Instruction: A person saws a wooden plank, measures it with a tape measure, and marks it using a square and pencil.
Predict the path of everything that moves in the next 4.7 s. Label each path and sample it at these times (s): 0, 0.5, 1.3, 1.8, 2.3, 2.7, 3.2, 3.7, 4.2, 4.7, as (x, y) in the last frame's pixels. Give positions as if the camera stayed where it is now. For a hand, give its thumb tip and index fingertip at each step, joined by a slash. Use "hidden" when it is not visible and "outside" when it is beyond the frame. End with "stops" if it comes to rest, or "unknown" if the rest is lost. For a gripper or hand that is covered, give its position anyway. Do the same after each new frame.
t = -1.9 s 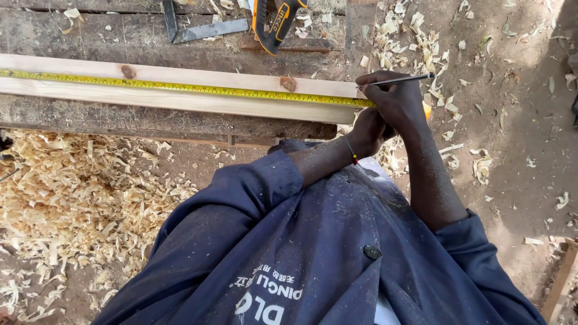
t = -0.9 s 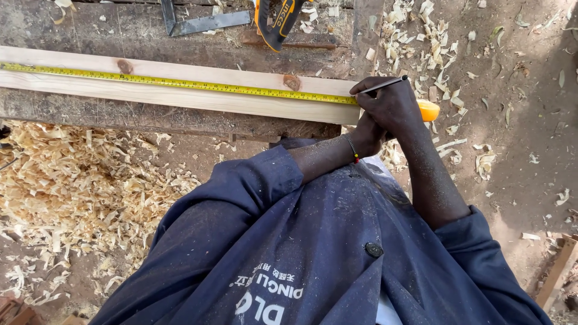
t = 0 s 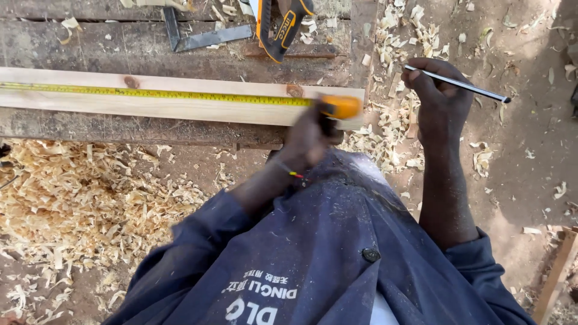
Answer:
orange tape measure: (340, 107) (168, 78) (154, 57) stops
striped pencil: (456, 83) (411, 87) (408, 124) (361, 141) (366, 154) (374, 142) (371, 148) (403, 147) (381, 139) (374, 135)
metal try square: (197, 41) (197, 41) (197, 41) (197, 81) (344, 120) (346, 107) (347, 110) stops
left hand: (315, 96)/(331, 106) (142, 69)/(140, 64) (180, 20)/(160, 8) (164, 68)/(151, 63) (317, 151)/(315, 137) (326, 147)/(342, 118) (329, 146)/(345, 117) (327, 147)/(342, 120) stops
right hand: (413, 74)/(410, 64) (371, 84)/(368, 72) (372, 111)/(374, 100) (329, 133)/(330, 124) (339, 142)/(339, 143) (343, 134)/(342, 139) (345, 137)/(344, 136) (392, 125)/(379, 119) (364, 130)/(363, 129) (356, 140)/(350, 146)

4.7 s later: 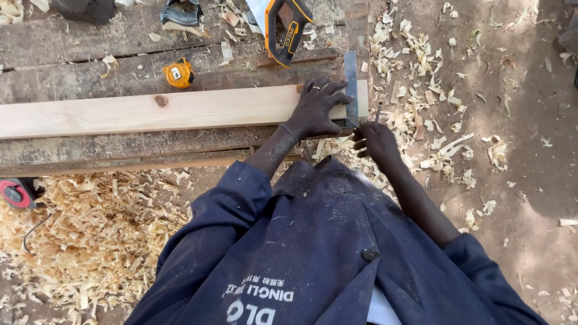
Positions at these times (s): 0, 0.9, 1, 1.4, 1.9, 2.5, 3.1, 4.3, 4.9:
pale grooved wooden plank: (183, 110) (179, 98) (184, 97) (188, 98) (189, 98) (189, 99) (189, 91) (179, 104) (186, 109)
striped pencil: (377, 116) (376, 110) (375, 110) (375, 108) (375, 111) (374, 113) (382, 93) (376, 132) (383, 136)
metal try square: (351, 101) (357, 88) (354, 78) (355, 75) (355, 79) (355, 81) (353, 71) (394, 89) (386, 88)
left hand: (334, 131)/(345, 104) (346, 96)/(343, 80) (349, 111)/(346, 74) (339, 118)/(355, 101) (339, 119)/(355, 103) (339, 119)/(354, 105) (338, 113)/(352, 95) (342, 87)/(341, 73) (346, 101)/(334, 85)
right hand: (361, 123)/(356, 131) (363, 111)/(355, 117) (357, 106)/(349, 114) (355, 107)/(347, 118) (354, 109)/(347, 120) (355, 110)/(348, 121) (372, 84)/(375, 84) (379, 117)/(372, 109) (379, 124)/(373, 115)

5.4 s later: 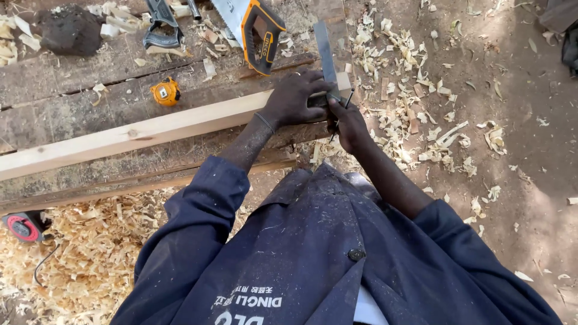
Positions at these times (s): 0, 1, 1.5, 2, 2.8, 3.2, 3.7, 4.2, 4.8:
pale grooved wooden plank: (176, 126) (176, 127) (175, 126) (177, 126) (173, 128) (172, 130) (178, 123) (186, 132) (186, 133)
striped pencil: (344, 110) (381, 91) (368, 82) (364, 78) (363, 82) (348, 127) (388, 139) (348, 156) (343, 136)
metal try square: (329, 70) (330, 74) (329, 74) (330, 75) (329, 75) (331, 80) (376, 92) (340, 97) (332, 93)
left hand: (325, 113)/(333, 88) (324, 109)/(332, 90) (324, 109)/(332, 89) (326, 105)/(335, 87) (322, 106)/(332, 90) (325, 113)/(335, 97) (310, 111)/(317, 85) (336, 128)/(331, 90) (329, 126)/(337, 101)
right hand: (331, 101)/(327, 106) (395, 76)/(374, 86) (372, 70)/(363, 76) (357, 73)/(357, 82) (359, 75)/(357, 81) (343, 98)/(334, 112) (378, 118)/(370, 124) (346, 121)/(342, 132) (334, 115)/(332, 122)

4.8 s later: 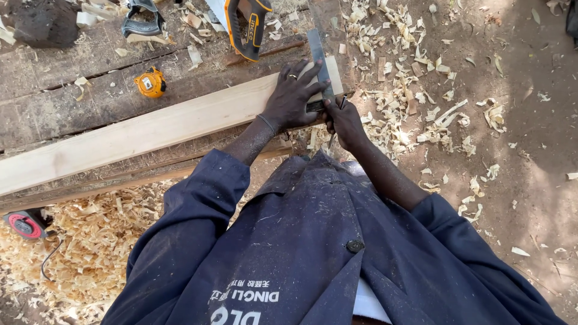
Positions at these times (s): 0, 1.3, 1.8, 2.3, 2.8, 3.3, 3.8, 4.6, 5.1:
pale grooved wooden plank: (173, 125) (177, 112) (194, 95) (209, 82) (210, 83) (184, 102) (169, 117) (150, 127) (132, 139)
striped pencil: (337, 122) (365, 54) (352, 37) (354, 41) (352, 36) (374, 84) (354, 19) hidden hidden
metal try square: (323, 77) (320, 63) (319, 50) (320, 51) (320, 49) (320, 52) (318, 66) (295, 68) (161, 64)
left hand: (322, 112)/(329, 84) (330, 111)/(329, 81) (324, 103)/(327, 76) (324, 97)/(329, 75) (326, 95)/(324, 76) (325, 107)/(325, 77) (323, 112)/(324, 80) (293, 113)/(299, 104) (199, 84)/(176, 77)
right hand: (326, 100)/(325, 108) (369, 38)/(347, 44) (337, 27)/(331, 31) (341, 36)/(332, 42) (341, 30)/(332, 34) (350, 73)/(344, 81) (334, 32)/(336, 47) (326, 60)/(337, 56) (341, 82)/(346, 81)

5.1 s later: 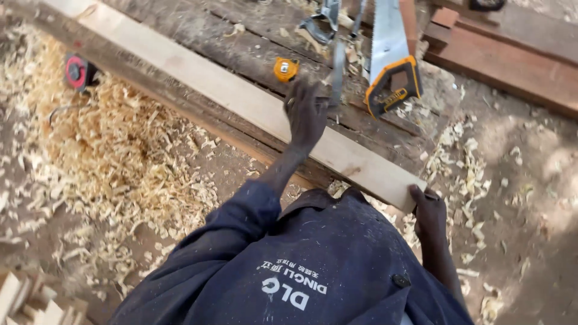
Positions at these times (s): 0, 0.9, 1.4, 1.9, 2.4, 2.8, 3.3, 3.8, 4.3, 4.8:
pale grooved wooden plank: (235, 94) (216, 98) (210, 105) (209, 107) (209, 107) (210, 106) (211, 103) (212, 110) (227, 130) (231, 134)
striped pencil: hidden (357, 114) (327, 105) (327, 127) (319, 112) (317, 114) (317, 115) (360, 102) (297, 120) (276, 110)
left hand: (324, 104)/(315, 88) (181, 97)/(196, 79) (158, 101)/(179, 76) (152, 99)/(176, 74) (148, 99)/(176, 71) (147, 98)/(175, 69) (145, 96)/(170, 67) (152, 120)/(164, 85) (206, 113)/(205, 99) (205, 117)/(199, 106)
right hand: (416, 187)/(418, 188) (327, 119)/(336, 109) (283, 127)/(272, 114) (289, 152)/(283, 148) (275, 141)/(269, 127) (270, 140)/(269, 128) (271, 145)/(273, 137) (316, 123)/(311, 116) (271, 155)/(268, 153) (255, 144)/(255, 145)

